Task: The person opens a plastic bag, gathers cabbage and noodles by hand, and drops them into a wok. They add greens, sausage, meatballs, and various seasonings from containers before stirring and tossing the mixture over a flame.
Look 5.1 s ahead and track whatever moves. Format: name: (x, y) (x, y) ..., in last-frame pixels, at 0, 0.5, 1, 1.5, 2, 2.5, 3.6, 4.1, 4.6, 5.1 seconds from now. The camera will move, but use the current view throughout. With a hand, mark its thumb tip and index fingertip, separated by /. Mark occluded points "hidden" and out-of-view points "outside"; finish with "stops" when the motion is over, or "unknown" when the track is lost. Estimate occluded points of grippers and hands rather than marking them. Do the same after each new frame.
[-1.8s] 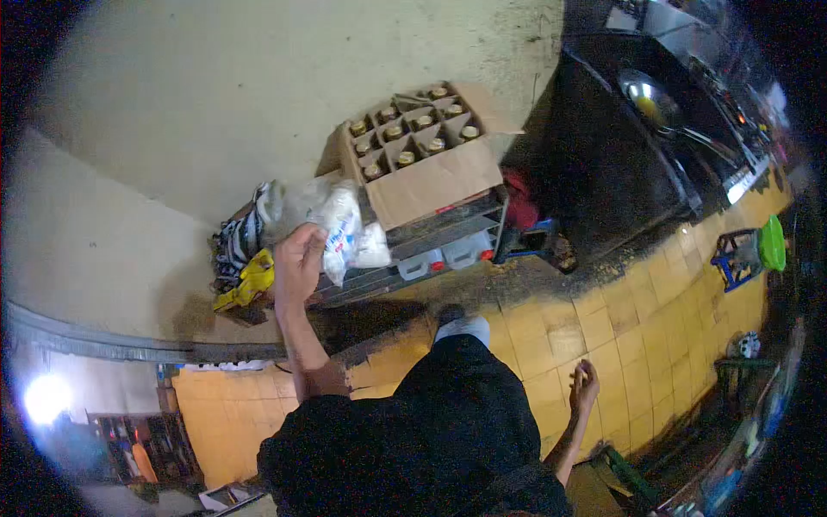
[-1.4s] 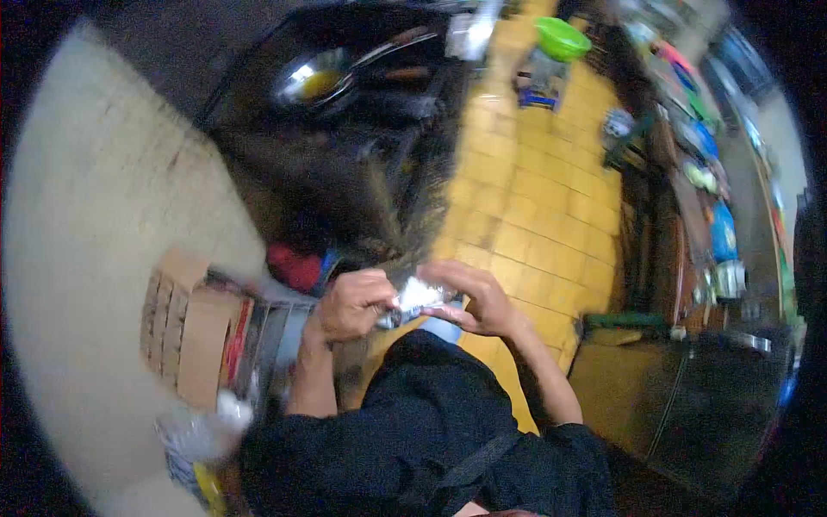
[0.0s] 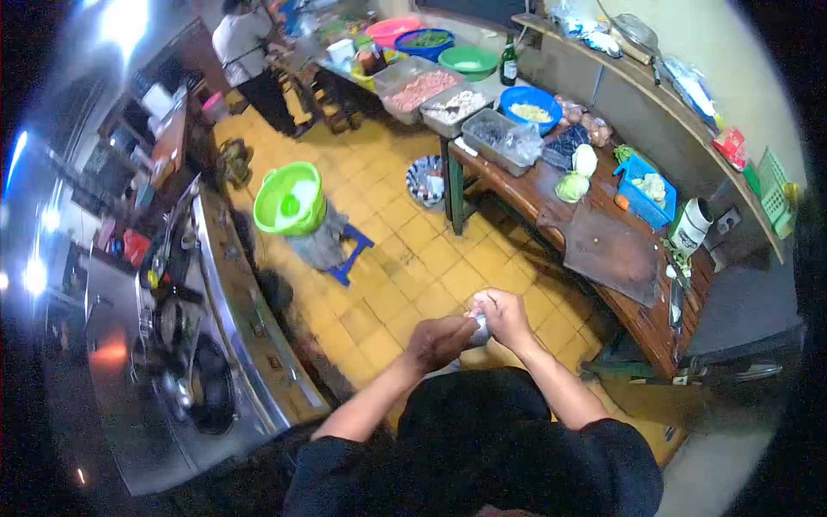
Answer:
white plastic packet with blue print: (478, 328) (470, 238) (423, 164) (370, 133) (364, 96) (440, 66) (346, 66) stops
clear plastic wrapper: hidden hidden hidden hidden (376, 67) hidden (371, 178) hidden hidden hidden
left hand: (467, 340)/(475, 328) (458, 207)/(462, 192) (401, 123)/(400, 114) (344, 104)/(348, 95) (334, 57)/(336, 58) (422, 20)/(423, 23) (353, 22)/(366, 25) (343, 27)/(352, 26) (334, 29)/(338, 31) (291, 115)/(294, 119)
right hand: (478, 298)/(476, 305) (467, 180)/(463, 192) (409, 106)/(413, 108) (352, 100)/(360, 96) (385, 62)/(379, 62) (436, 46)/(430, 48) (374, 181)/(375, 187) (394, 160)/(393, 166) (445, 49)/(457, 44) (473, 78)/(479, 74)

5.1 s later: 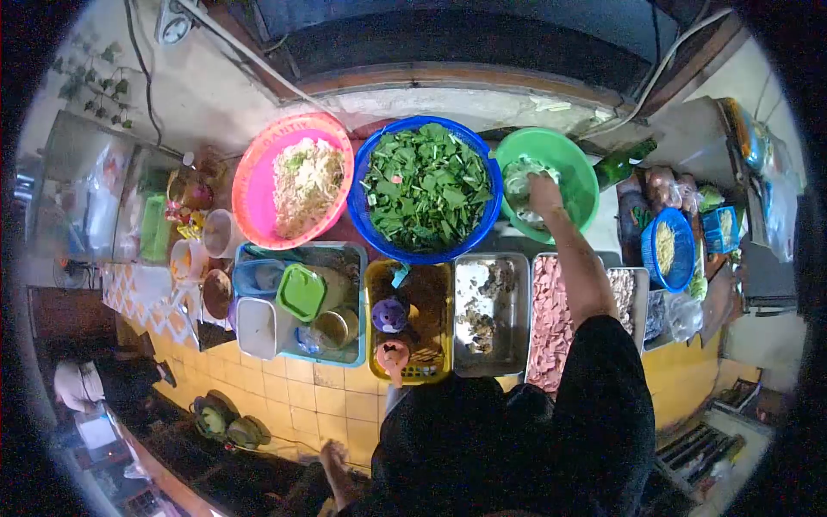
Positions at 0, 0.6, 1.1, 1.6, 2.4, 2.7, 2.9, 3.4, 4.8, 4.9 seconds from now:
left hand: (326, 449)/(331, 444) (341, 431)/(344, 427) (360, 434)/(359, 431) (354, 431)/(355, 428) (356, 425)/(357, 423) (359, 431)/(359, 428) (371, 435)/(369, 433) (348, 424)/(354, 421) (366, 435)/(369, 431) (365, 431)/(369, 427)
right hand: (533, 196)/(531, 177) (534, 201)/(526, 175) (546, 188)/(553, 176) (528, 188)/(529, 163) (560, 188)/(540, 154) (520, 198)/(521, 185) (536, 187)/(535, 178) (529, 207)/(532, 177) (528, 191)/(520, 174) (530, 187)/(524, 170)

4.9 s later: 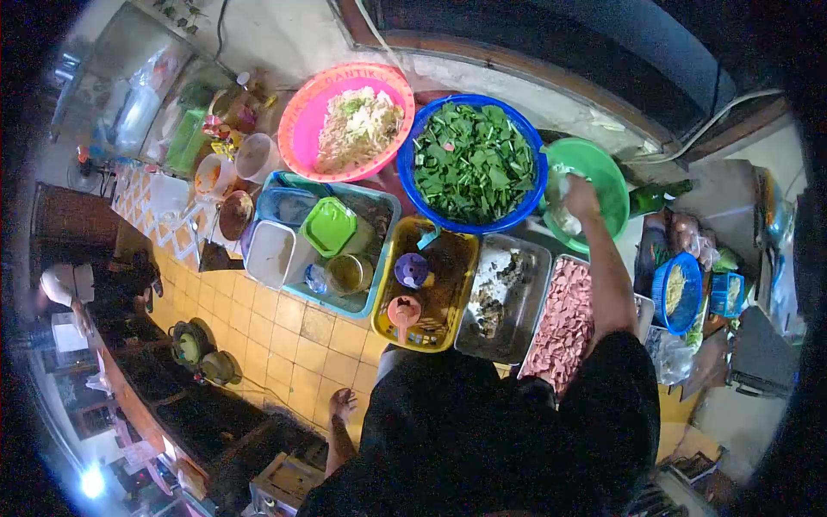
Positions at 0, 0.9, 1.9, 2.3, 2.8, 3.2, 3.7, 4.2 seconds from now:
handful of white flat noodles: (565, 200) (573, 190) (581, 200) (592, 187) (645, 162) (664, 151) (472, 207) (166, 505)
left hand: (343, 390)/(348, 388) (341, 389)/(343, 387) (348, 394)/(351, 392) (342, 384)/(345, 382) (313, 349)/(319, 344) (459, 240)/(489, 234) (339, 296)/(394, 296) (226, 512)/(222, 505)
right hand: (569, 192)/(566, 176) (563, 195)/(562, 190) (568, 193)/(577, 176) (609, 173)/(614, 153) (660, 153)/(661, 136) (688, 144)/(689, 127) (371, 355)/(363, 243) outside

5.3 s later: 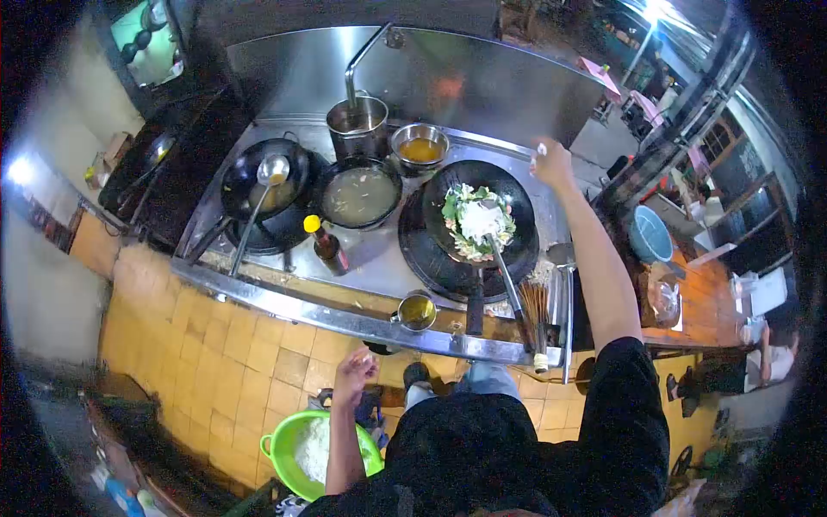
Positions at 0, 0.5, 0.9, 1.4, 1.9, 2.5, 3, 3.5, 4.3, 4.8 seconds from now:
left hand: (371, 357)/(374, 354) (468, 223)/(465, 190) (450, 325)/(454, 319) (389, 498)/(396, 493) outside unknown
right hand: (537, 158)/(536, 146) (574, 198)/(570, 187) (497, 325)/(485, 316) outside outside (448, 493)/(440, 485) (385, 470)/(376, 460) (365, 301)/(361, 294) (351, 200)/(352, 200) (347, 199)/(350, 200)

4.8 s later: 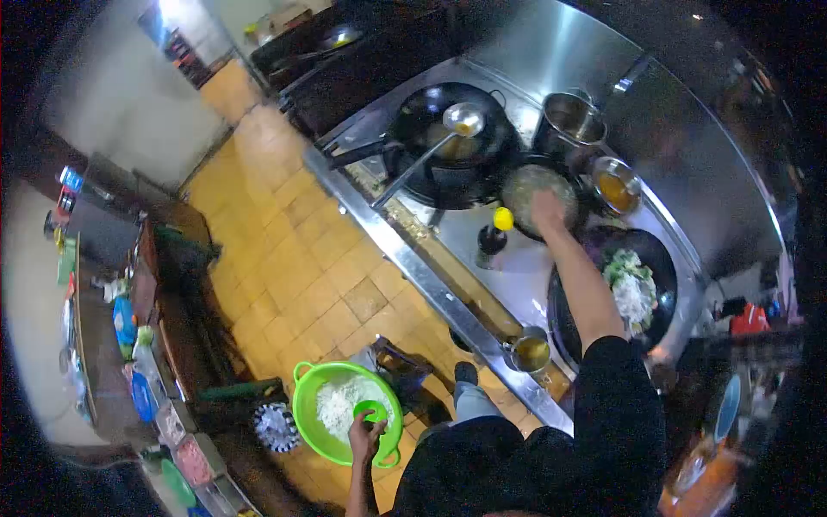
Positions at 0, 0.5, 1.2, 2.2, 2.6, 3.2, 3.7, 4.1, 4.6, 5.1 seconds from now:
handful of white flat noodles: (629, 297) (629, 297) (629, 297) (635, 327) (641, 324) (634, 315) (645, 311) (642, 318) (628, 324) (627, 308)
black stir-fry wok: (634, 284) (634, 284) (634, 284) (640, 343) (638, 337) (631, 332) (639, 340) (636, 338) (631, 327) (635, 306)
long metal ladle with dark grip: hidden (618, 356) (645, 365) (638, 415) (634, 423) (635, 417) (634, 415) (637, 417) (635, 414) (637, 395)
left hand: (384, 421)/(373, 414) (415, 420)/(412, 401) (534, 423)/(533, 409) (591, 456)/(587, 457) (585, 444)/(577, 448) (580, 439)/(575, 435) (585, 446)/(578, 450) (592, 442)/(587, 443) (594, 411)/(585, 419) (590, 397)/(586, 397)
right hand: (536, 203)/(537, 204) (595, 386)/(606, 380) (626, 405)/(633, 397) (617, 467)/(631, 448) (615, 473)/(629, 454) (613, 467)/(623, 453) (611, 467)/(623, 450) (618, 466)/(627, 451) (609, 466)/(621, 450) (612, 437)/(621, 423)

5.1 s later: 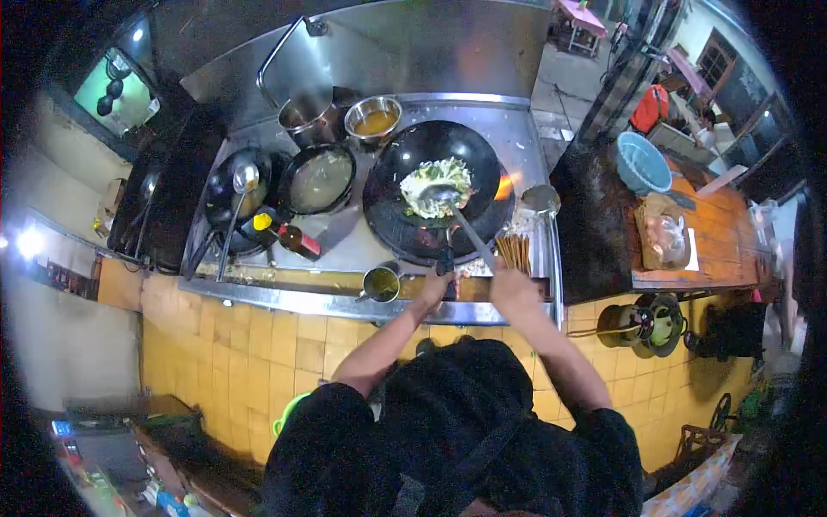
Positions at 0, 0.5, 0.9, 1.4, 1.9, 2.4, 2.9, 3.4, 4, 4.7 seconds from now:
handful of white flat noodles: (433, 186) (411, 202) (421, 202) (424, 190) (429, 188) (405, 193) (409, 223) (435, 210) (439, 194) (548, 344)
black stir-fry wok: (439, 178) (431, 199) (432, 204) (431, 198) (432, 178) (425, 175) (422, 211) (444, 202) (450, 190) (557, 343)
long metal ladle with dark grip: (470, 233) (469, 240) (474, 248) (478, 235) (464, 211) (461, 219) (465, 238) (465, 249) (463, 215) (620, 409)
left hand: (457, 272)/(455, 274) (465, 270)/(463, 277) (460, 275)/(461, 288) (457, 287)/(456, 298) (446, 270)/(444, 270) (443, 273)/(444, 274) (455, 271)/(452, 280) (442, 280)/(439, 286) (437, 272)/(434, 269) (584, 451)/(578, 451)
right hand: (500, 283)/(500, 265) (527, 289)/(526, 263) (521, 296)/(519, 276) (521, 290)/(519, 271) (496, 263)/(498, 239) (487, 264)/(491, 251) (510, 292)/(506, 283) (499, 295)/(500, 284) (477, 277)/(485, 251) (572, 462)/(591, 449)

